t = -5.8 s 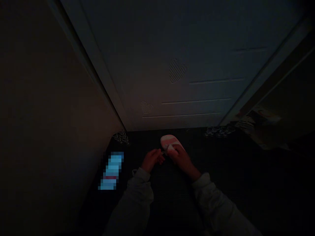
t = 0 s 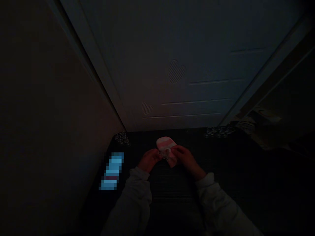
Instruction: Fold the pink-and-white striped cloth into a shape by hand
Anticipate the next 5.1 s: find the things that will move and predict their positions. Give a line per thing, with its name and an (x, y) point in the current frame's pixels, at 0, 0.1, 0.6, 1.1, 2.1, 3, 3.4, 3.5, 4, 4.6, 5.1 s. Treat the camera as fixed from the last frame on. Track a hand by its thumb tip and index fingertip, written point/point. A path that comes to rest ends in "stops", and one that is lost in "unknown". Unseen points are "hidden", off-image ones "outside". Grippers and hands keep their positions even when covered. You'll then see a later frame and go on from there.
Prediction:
pink-and-white striped cloth: (167, 149) (167, 149) (167, 148) (168, 148) (171, 160) (167, 168) (167, 173) stops
left hand: (157, 150)/(157, 153) (156, 149)/(156, 152) (155, 148)/(156, 152) (158, 150)/(160, 153) (157, 151)/(159, 150) (154, 151)/(151, 143) (161, 153)/(161, 149) (160, 152)/(160, 150) (161, 153)/(160, 151) (162, 153)/(161, 152) (164, 154)/(162, 154)
right hand: (172, 150)/(171, 151) (172, 151)/(171, 151) (169, 155)/(168, 149) (168, 155)/(166, 153) (176, 151)/(172, 148) (177, 148)/(175, 149) (169, 155)/(168, 155) (170, 154)/(167, 153) (170, 154)/(171, 155) (168, 156)/(167, 153) (168, 157)/(168, 158)

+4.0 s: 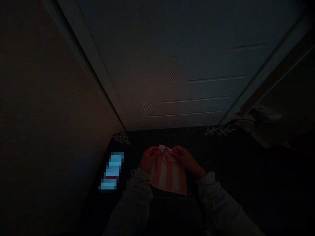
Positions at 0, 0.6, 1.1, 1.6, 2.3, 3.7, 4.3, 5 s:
right hand: (170, 153)/(171, 154) (168, 154)/(166, 152) (168, 155)/(167, 157) (168, 155)/(163, 153) (169, 155)/(168, 156) stops

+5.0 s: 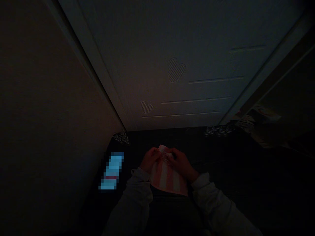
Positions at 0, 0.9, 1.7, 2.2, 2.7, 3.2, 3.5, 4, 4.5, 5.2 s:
left hand: (161, 152)/(159, 154) (160, 151)/(158, 153) (160, 152)/(158, 153) (160, 152)/(158, 153) (160, 152)/(159, 154) (161, 153)/(159, 154) (160, 152)/(159, 154) (162, 153)/(160, 154) (160, 152)/(160, 147) (160, 151)/(161, 150)

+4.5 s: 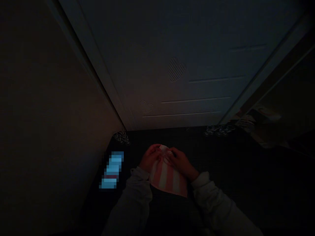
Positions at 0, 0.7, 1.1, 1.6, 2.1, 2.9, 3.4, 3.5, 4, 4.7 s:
left hand: (160, 151)/(160, 146) (160, 150)/(161, 150) (158, 149)/(159, 148) (161, 152)/(161, 147) (160, 151)/(159, 153) (160, 151)/(160, 150) (158, 150)/(159, 145) stops

